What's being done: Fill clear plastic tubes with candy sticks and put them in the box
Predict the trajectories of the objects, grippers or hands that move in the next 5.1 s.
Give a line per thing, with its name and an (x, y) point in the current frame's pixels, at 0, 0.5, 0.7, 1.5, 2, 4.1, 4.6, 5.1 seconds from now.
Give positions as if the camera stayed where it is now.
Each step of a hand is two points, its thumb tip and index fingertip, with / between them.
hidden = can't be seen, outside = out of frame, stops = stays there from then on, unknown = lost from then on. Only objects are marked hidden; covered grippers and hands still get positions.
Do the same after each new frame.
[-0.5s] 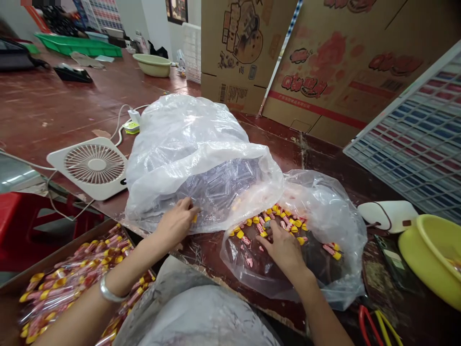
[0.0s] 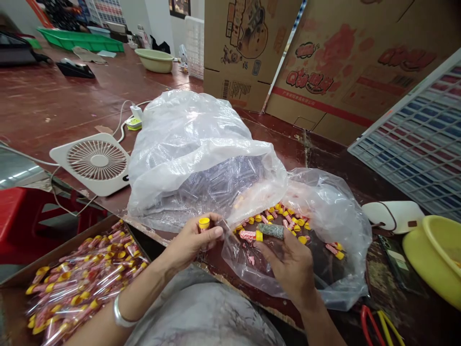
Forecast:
pink candy stick with yellow cap: (204, 225) (214, 240) (221, 247) (244, 192) (219, 220) hidden hidden hidden
clear plastic tube: (204, 233) (214, 247) (220, 254) hidden hidden hidden hidden hidden
pink candy stick with yellow cap: (251, 235) (244, 241) (242, 246) (234, 227) (230, 218) hidden hidden hidden
clear plastic tube: (225, 229) (228, 243) (238, 255) (230, 233) (227, 223) hidden hidden hidden
pink candy stick with yellow cap: hidden hidden hidden hidden hidden (269, 236) (395, 254) hidden
left hand: (225, 229)/(225, 226) (235, 248)/(238, 241) (245, 257)/(247, 254) (244, 198)/(242, 195) (241, 229)/(242, 221) unknown
right hand: (258, 243)/(264, 235) (256, 244)/(257, 241) (240, 261)/(243, 238) (273, 226)/(272, 221) (280, 228)/(276, 219) (278, 241)/(278, 235) (406, 255)/(389, 250) (355, 252)/(356, 254)

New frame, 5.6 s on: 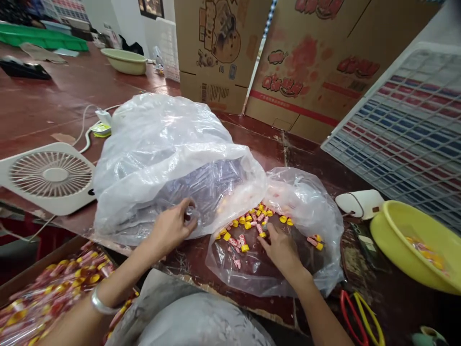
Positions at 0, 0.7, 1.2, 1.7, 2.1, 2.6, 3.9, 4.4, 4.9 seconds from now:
clear plastic tube: (189, 212) (223, 261) hidden hidden hidden hidden hidden hidden hidden
pink candy stick with yellow cap: (261, 231) (226, 249) (216, 208) (208, 229) (208, 255) (183, 233) (192, 261) hidden hidden
pink candy stick with yellow cap: hidden hidden hidden (251, 236) (226, 249) (194, 229) (206, 254) hidden hidden
left hand: (196, 217)/(195, 211) (236, 259)/(234, 251) (217, 209)/(217, 205) (220, 230)/(220, 225) (231, 256)/(228, 258) (189, 237)/(195, 232) (220, 268)/(217, 268) outside/(83, 335) (84, 317)/(92, 309)
right hand: (264, 236)/(267, 233) (214, 279)/(225, 244) (256, 239)/(262, 237) (256, 242)/(257, 240) (217, 276)/(226, 244) (245, 248)/(253, 233) (203, 286)/(216, 254) unknown

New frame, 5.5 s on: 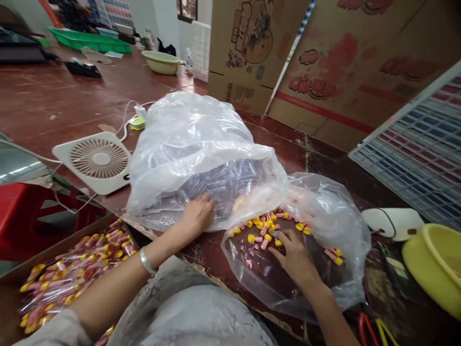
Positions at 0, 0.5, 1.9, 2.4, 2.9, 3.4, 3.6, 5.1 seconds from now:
clear plastic tube: hidden (234, 252) hidden hidden (219, 256) hidden hidden hidden
pink candy stick with yellow cap: hidden (267, 252) (217, 209) (219, 251) (221, 249) (223, 207) (220, 211) hidden
pink candy stick with yellow cap: hidden hidden (264, 249) (256, 242) (238, 249) hidden hidden hidden
clear plastic tube: hidden hidden hidden (232, 242) (236, 259) hidden hidden hidden
left hand: (213, 210)/(213, 210) (236, 258)/(239, 251) (210, 207)/(214, 205) (226, 255)/(228, 246) (245, 262)/(240, 260) (215, 207)/(221, 205) (214, 210)/(221, 207) (98, 311)/(95, 305)
right hand: (275, 244)/(274, 240) (280, 247)/(275, 251) (270, 250)/(268, 250) (259, 246)/(264, 241) (222, 271)/(235, 241) (266, 238)/(267, 242) (252, 246)/(247, 245) unknown

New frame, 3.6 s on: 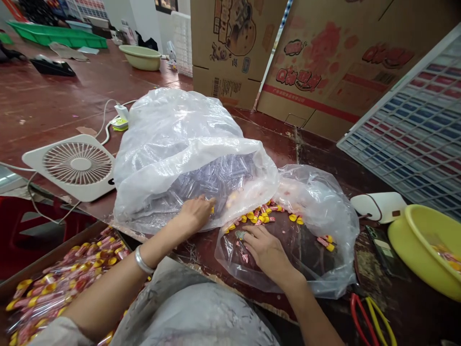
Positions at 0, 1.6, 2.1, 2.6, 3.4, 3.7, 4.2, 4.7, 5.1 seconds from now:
pink candy stick with yellow cap: hidden hidden hidden hidden (249, 249) (246, 248) (237, 252) (234, 250) (211, 212)
left hand: (206, 209)/(213, 205) (89, 324)/(86, 318) (132, 282)/(143, 276) (220, 208)/(217, 201) (227, 259)/(237, 249) (228, 263)/(237, 253) (237, 260)/(240, 260) (243, 264)/(238, 260) (211, 215)/(209, 212)

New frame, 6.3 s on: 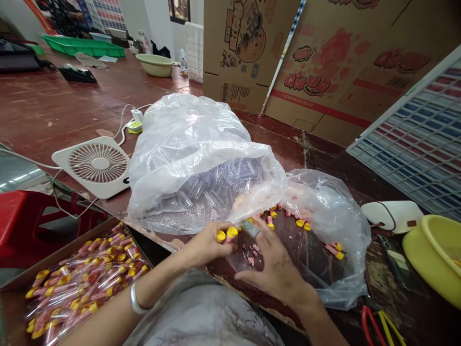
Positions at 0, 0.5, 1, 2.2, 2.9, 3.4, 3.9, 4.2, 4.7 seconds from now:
pink candy stick with yellow cap: (221, 236) (216, 207) (222, 246) hidden hidden hidden hidden hidden hidden
pink candy stick with yellow cap: (232, 234) (233, 239) (235, 245) hidden hidden hidden hidden hidden hidden
clear plastic tube: (229, 240) (230, 245) (230, 251) hidden hidden hidden hidden hidden hidden
clear plastic tube: hidden hidden hidden hidden hidden (228, 241) (229, 242) (239, 254) (228, 238)
pink candy stick with yellow cap: hidden hidden hidden hidden hidden (261, 238) (255, 244) (242, 246) (230, 230)
left hand: (233, 244)/(235, 240) (213, 210)/(218, 210) (247, 265)/(235, 261) (104, 235)/(101, 236) (190, 205)/(196, 203) (233, 249)/(236, 238) (235, 249)/(230, 240) (250, 259)/(249, 250) (242, 239)/(239, 237)
right hand: (240, 259)/(249, 229) (277, 225)/(271, 227) (255, 242)/(255, 256) (280, 249)/(279, 241) (271, 234)/(271, 237) (269, 235)/(266, 236) (264, 239)/(261, 241) (249, 249)/(247, 247) (240, 264)/(253, 228)

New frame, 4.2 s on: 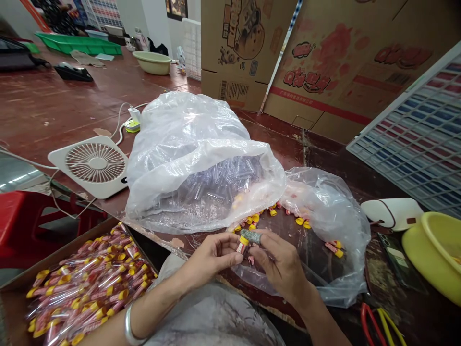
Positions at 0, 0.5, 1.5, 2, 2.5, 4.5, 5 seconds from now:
clear plastic tube: (238, 254) (228, 237) hidden hidden hidden hidden hidden
pink candy stick with yellow cap: (242, 245) (229, 229) (222, 238) (224, 234) (197, 189) hidden hidden
pink candy stick with yellow cap: hidden hidden (245, 239) (234, 236) hidden hidden hidden
left hand: (250, 259)/(249, 249) (241, 238)/(239, 236) (243, 247)/(240, 247) (249, 252)/(244, 245) (195, 194)/(192, 193) (154, 242)/(157, 244) (210, 196)/(206, 189)
right hand: (249, 248)/(247, 246) (240, 263)/(253, 227) (254, 239)/(253, 243) (226, 259)/(235, 237) (265, 221)/(263, 221) unknown

